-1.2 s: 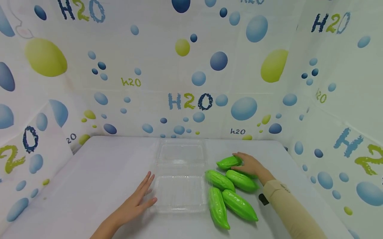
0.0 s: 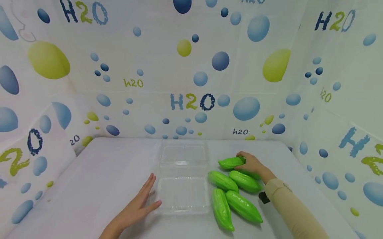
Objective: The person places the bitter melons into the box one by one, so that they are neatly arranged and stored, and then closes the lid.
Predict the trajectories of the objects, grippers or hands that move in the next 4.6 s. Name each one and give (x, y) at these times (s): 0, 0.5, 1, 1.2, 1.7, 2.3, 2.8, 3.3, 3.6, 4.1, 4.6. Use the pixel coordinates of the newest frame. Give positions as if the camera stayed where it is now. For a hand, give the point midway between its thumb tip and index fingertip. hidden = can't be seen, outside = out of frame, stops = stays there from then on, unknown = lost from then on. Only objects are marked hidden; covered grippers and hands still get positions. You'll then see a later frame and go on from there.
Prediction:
green bitter melon: (232, 163) (231, 162) (232, 160) (232, 159) (232, 155) (231, 155) (229, 154) (226, 156) (224, 156) (219, 156) (215, 159)
right hand: (230, 162) (230, 162) (231, 160) (231, 159) (231, 155) (230, 155) (229, 155) (226, 157) (223, 157) (219, 158) (214, 160)

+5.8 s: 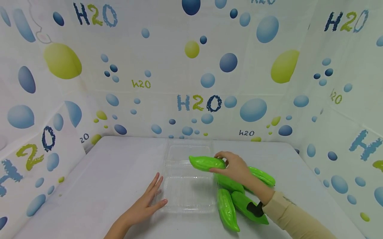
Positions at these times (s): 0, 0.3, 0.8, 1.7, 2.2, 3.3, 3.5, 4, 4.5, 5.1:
green bitter melon: (207, 163) (202, 165) (198, 168) (189, 182) (188, 189) (184, 193) (183, 193) (179, 193) (174, 193) (171, 193)
right hand: (207, 165) (202, 166) (197, 170) (189, 184) (188, 188) (184, 193) (183, 193) (179, 196) (176, 197) (171, 197)

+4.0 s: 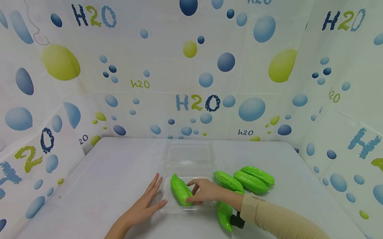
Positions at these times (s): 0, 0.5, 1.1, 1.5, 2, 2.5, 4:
green bitter melon: (181, 191) (176, 191) (173, 191) (169, 191) stops
right hand: (181, 193) (178, 194) (173, 195) (169, 197) (166, 196) (168, 194) (195, 163)

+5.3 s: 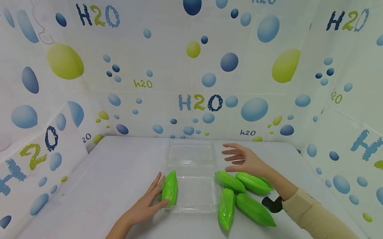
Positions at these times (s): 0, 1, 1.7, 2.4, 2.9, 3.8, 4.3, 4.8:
right hand: (219, 157) (241, 155) (251, 157) (258, 162) (262, 167) (261, 173) stops

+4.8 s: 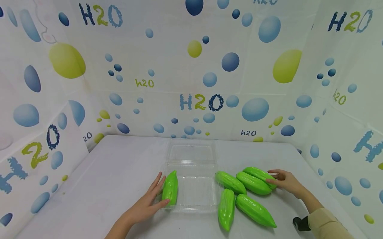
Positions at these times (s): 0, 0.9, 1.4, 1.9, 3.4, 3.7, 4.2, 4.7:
green bitter melon: (260, 175) (264, 171) (261, 167) (252, 164) (227, 160) (221, 160) (213, 161) (205, 163)
right hand: (263, 176) (267, 171) (264, 166) (255, 163) (230, 159) (223, 159) (215, 159) (207, 162)

